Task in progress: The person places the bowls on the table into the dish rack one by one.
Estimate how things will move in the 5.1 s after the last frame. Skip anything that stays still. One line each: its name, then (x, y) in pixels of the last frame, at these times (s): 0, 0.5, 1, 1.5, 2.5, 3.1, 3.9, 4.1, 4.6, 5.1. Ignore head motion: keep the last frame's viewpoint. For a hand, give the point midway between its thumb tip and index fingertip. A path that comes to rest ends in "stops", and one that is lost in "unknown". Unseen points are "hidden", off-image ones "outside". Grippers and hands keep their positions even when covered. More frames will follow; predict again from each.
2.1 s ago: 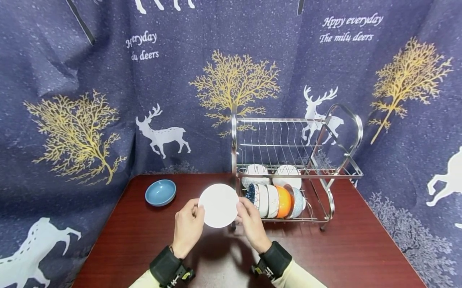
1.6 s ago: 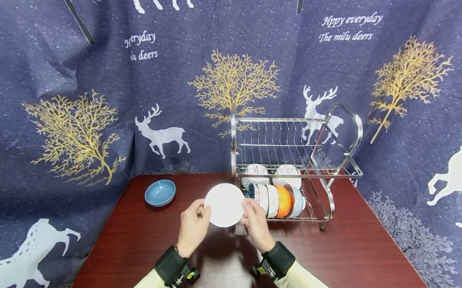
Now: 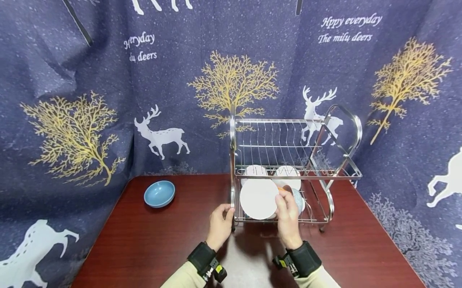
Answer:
plain white bowl: (259, 198) (279, 196) (295, 193) (305, 189) (302, 197) (303, 200) (303, 200) (303, 200) (304, 198) (306, 203)
right hand: (275, 195) (293, 192) (302, 191) (306, 189) (304, 193) (305, 197) (306, 196) (306, 196) (298, 191) (283, 192)

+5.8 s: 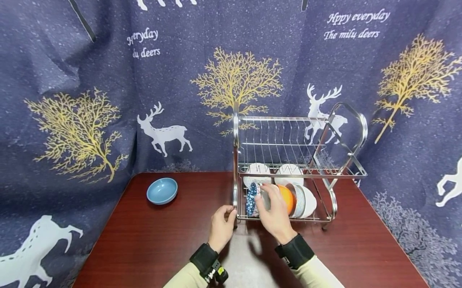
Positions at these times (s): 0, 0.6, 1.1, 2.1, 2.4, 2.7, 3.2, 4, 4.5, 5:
plain blue bowl: (162, 191) (162, 191) (162, 191) (162, 191) (162, 191) (162, 191) (162, 190) (161, 190) (167, 189) (178, 192)
left hand: (235, 211) (234, 214) (230, 216) (186, 205) (174, 205) (165, 203) (157, 203) (155, 204) (160, 203) (170, 205)
right hand: (258, 193) (242, 198) (238, 199) (233, 203) stops

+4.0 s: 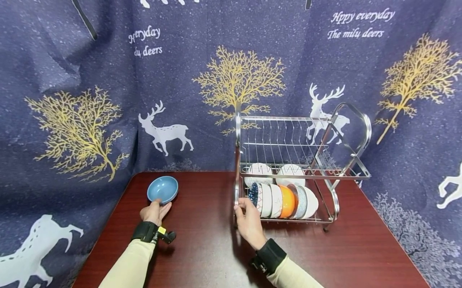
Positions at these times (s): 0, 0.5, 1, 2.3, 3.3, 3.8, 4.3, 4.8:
plain blue bowl: (162, 190) (169, 189) (179, 192) (214, 206) (224, 206) (234, 204) (241, 205) (255, 200)
left hand: (156, 204) (161, 202) (171, 204) (203, 217) (213, 216) (218, 213) (232, 216) (237, 212)
right hand: (235, 206) (235, 207) (235, 206) (235, 204) (237, 206) (247, 203) (257, 202) (269, 197)

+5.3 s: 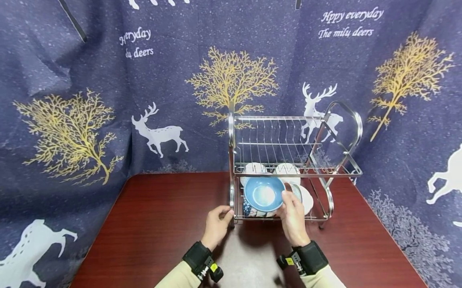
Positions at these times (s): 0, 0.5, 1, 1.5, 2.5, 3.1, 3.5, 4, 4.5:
plain blue bowl: (264, 193) (275, 189) (289, 187) (304, 186) (314, 188) (318, 188) (320, 188) stops
right hand: (279, 193) (291, 191) (306, 192) (322, 192) (332, 191) (332, 191) (333, 191) (328, 193) (323, 193)

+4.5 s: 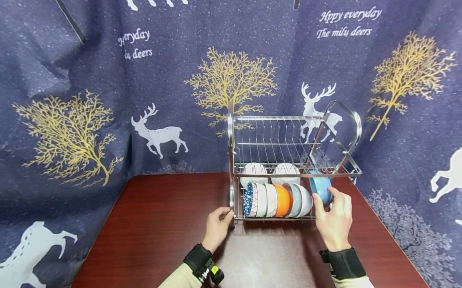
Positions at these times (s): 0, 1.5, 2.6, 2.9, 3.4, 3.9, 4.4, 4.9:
plain blue bowl: (321, 188) (311, 194) stops
right hand: (323, 193) (311, 196) (312, 197) (311, 197) (311, 197) (313, 199) stops

